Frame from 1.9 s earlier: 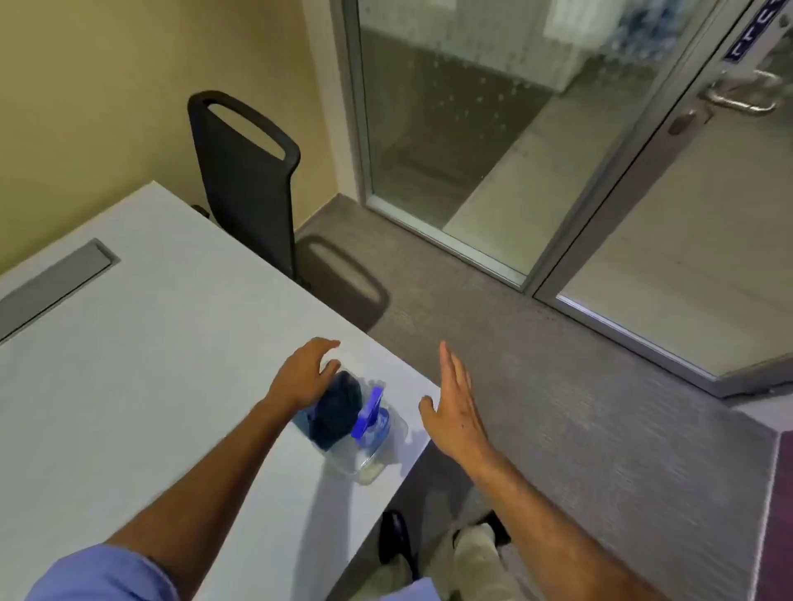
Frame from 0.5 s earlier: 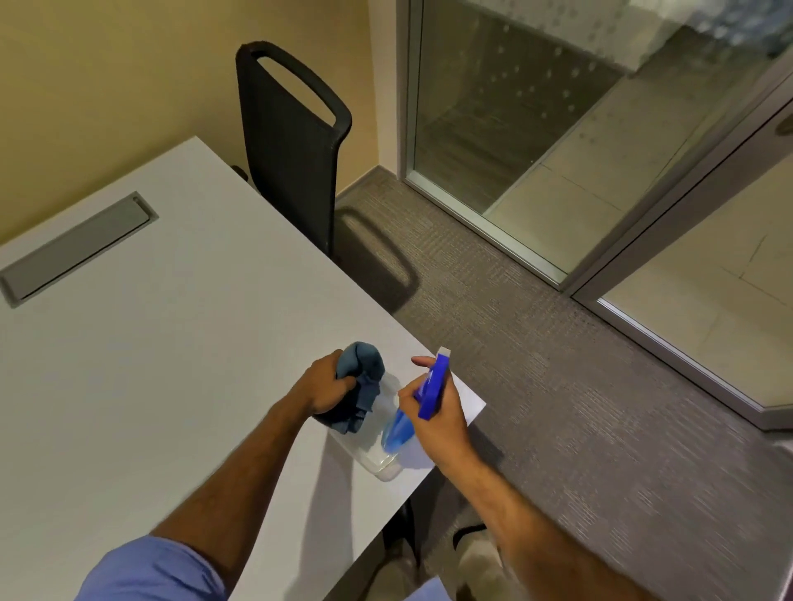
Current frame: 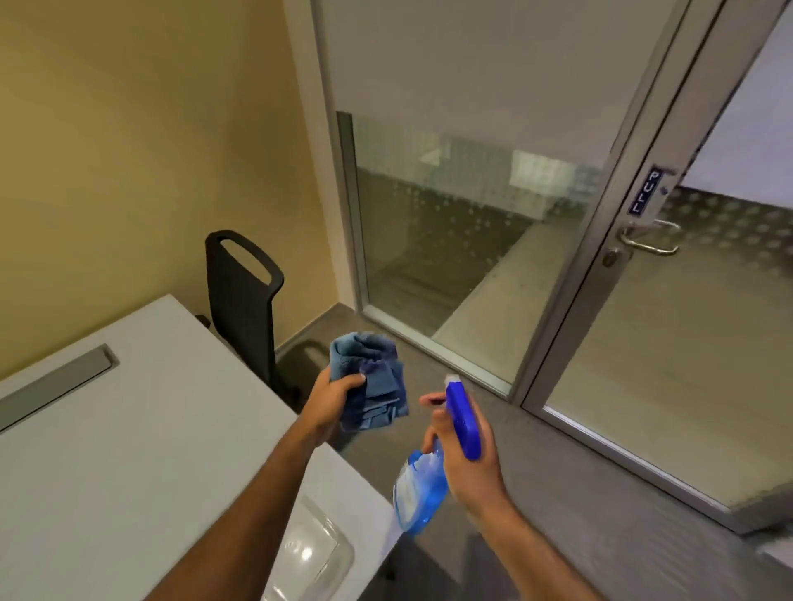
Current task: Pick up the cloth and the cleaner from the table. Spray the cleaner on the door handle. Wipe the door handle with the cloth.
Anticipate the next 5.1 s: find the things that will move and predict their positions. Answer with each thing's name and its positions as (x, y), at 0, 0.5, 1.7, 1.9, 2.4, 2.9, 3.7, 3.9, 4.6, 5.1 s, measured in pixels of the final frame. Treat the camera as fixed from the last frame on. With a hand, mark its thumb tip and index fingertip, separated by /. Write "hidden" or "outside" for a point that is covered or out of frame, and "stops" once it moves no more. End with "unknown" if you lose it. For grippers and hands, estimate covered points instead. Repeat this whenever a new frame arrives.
blue cloth: (369, 380) (615, 299) (661, 275) (665, 281) (642, 296) (454, 330) (258, 422) (264, 417) (434, 371) (629, 358)
blue spray bottle: (434, 468) outside outside outside outside (572, 490) (289, 502) (287, 514) (339, 489) hidden
left hand: (364, 381)/(368, 368) (593, 287)/(603, 285) (648, 263)/(644, 264) (650, 269)/(653, 269) (624, 281)/(628, 280) (442, 315)/(446, 311) (247, 411)/(256, 404) (255, 406)/(262, 400) (430, 362)/(432, 359) (638, 351)/(625, 338)
right hand: (435, 405)/(426, 406) outside/(734, 405) outside/(749, 399) outside/(745, 407) (783, 394)/(740, 433) (537, 419)/(542, 432) (265, 497)/(292, 473) (266, 522)/(287, 489) (447, 353)/(478, 344) (623, 363)/(616, 351)

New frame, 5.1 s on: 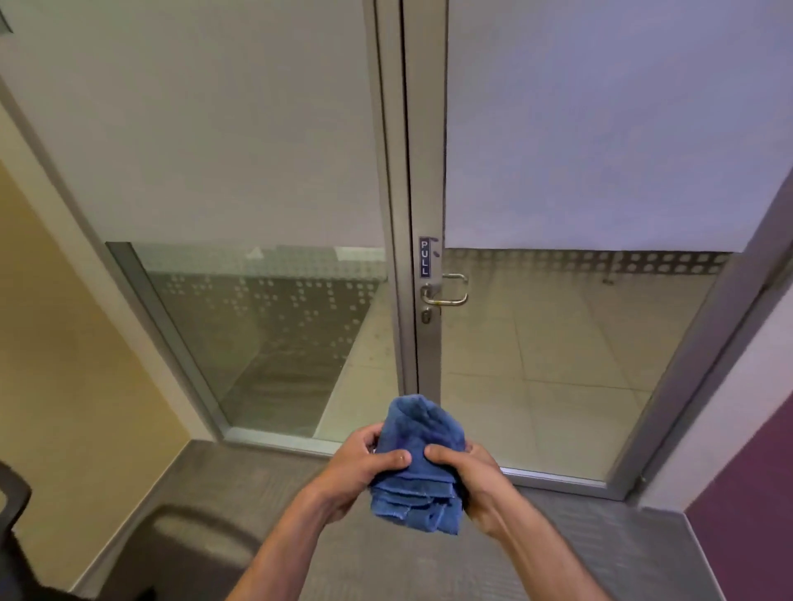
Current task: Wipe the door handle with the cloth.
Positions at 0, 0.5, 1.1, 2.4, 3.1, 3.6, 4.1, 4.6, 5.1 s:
blue cloth: (419, 466) (423, 368) (449, 307) (432, 260) (438, 278) (448, 306) (463, 295) (439, 333) (441, 311)
left hand: (419, 460)/(415, 439) (422, 357)/(427, 343) (420, 274)/(434, 255) (423, 249)/(445, 215) (417, 253)/(446, 214) (417, 253)/(446, 215) (418, 254)/(446, 214) (418, 255)/(446, 216) (418, 253)/(446, 231)
right hand: (424, 464)/(419, 448) (425, 361)/(420, 362) (455, 305)/(455, 304) (423, 272)/(430, 245) (425, 296)/(430, 271) (453, 323)/(435, 312) (459, 308)/(473, 288) (436, 332)/(448, 332) (424, 327)/(450, 307)

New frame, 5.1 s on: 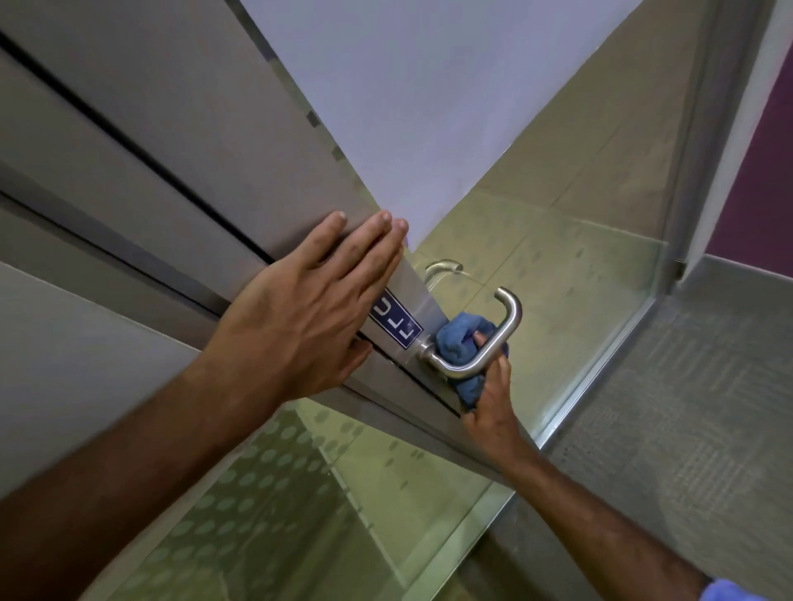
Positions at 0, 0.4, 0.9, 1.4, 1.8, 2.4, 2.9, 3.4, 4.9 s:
blue cloth: (467, 353) (480, 368) (467, 351) (474, 346) (474, 369) (494, 289) (435, 400) (400, 323) (511, 343)
left hand: (386, 332)/(402, 222) (423, 353)/(440, 276) (421, 350)/(440, 278) (423, 351)/(442, 276) (420, 355)/(441, 277) (366, 324)/(387, 227) (344, 317)/(355, 194) (339, 311)/(324, 168) (395, 332)/(402, 227)
right hand: (471, 403)/(479, 335) (491, 420)/(477, 364) (475, 394)/(465, 367) (472, 389)/(475, 338) (470, 414)/(471, 358) (509, 341)/(477, 290) (431, 421)/(429, 399) (411, 368)/(387, 315) (516, 362)/(527, 367)

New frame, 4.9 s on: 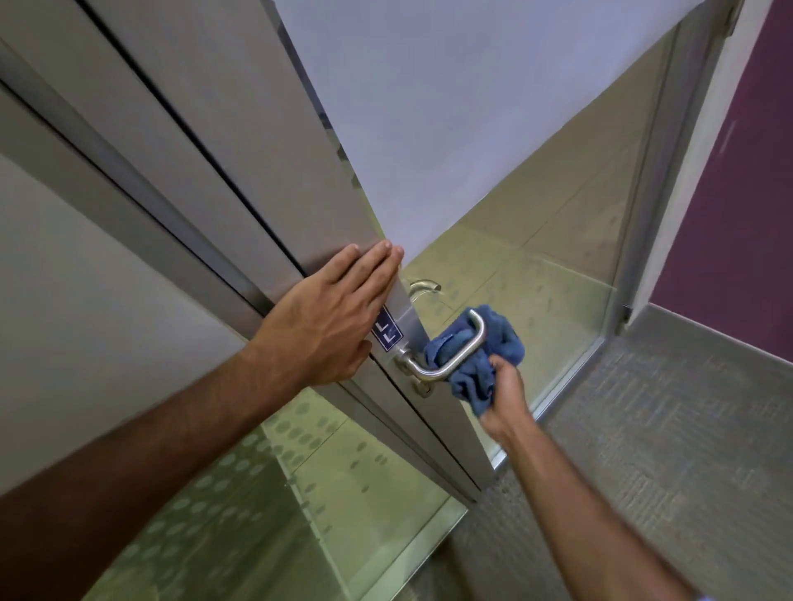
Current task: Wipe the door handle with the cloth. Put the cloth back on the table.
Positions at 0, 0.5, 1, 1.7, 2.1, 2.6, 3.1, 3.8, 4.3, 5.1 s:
blue cloth: (475, 356) (434, 408) (432, 412) (451, 354) (446, 328) (442, 344) (483, 317) (391, 294) (424, 350) (611, 357)
left hand: (382, 333)/(397, 248) (379, 332)/(396, 249) (379, 332)/(396, 250) (376, 332)/(395, 250) (378, 331)/(396, 249) (378, 333)/(396, 250) (376, 333)/(395, 252) (349, 283)/(355, 184) (351, 306)/(375, 225) (590, 367)/(536, 305)
right hand: (478, 372)/(486, 376) (436, 419)/(437, 406) (447, 403)/(421, 397) (474, 392)/(435, 380) (478, 355)/(440, 340) (425, 373)/(417, 365) (489, 354)/(482, 307) (395, 348)/(377, 279) (430, 379)/(409, 363) (623, 359)/(574, 334)

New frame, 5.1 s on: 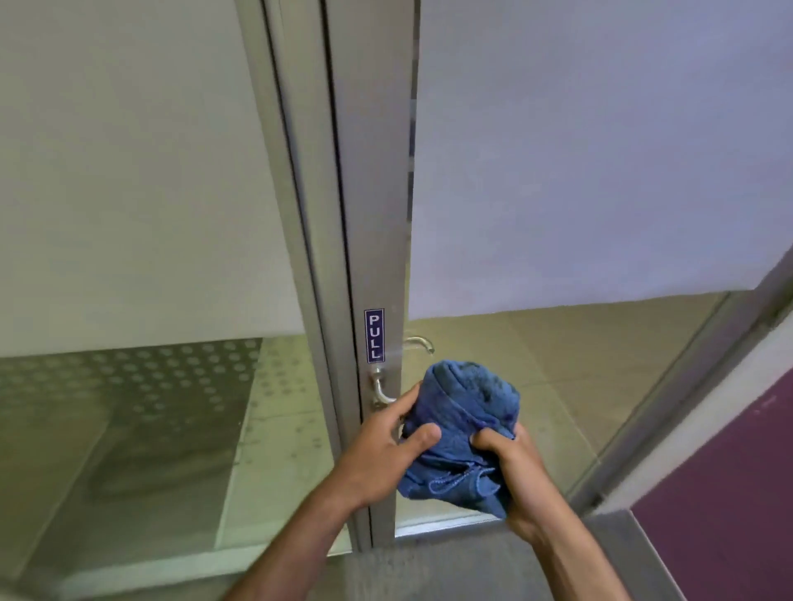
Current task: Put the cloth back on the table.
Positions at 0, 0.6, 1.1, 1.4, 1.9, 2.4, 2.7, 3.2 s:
blue cloth: (461, 436) outside outside hidden hidden hidden hidden hidden
left hand: (444, 430)/(440, 381) outside unknown
right hand: (470, 445)/(456, 415) outside unknown

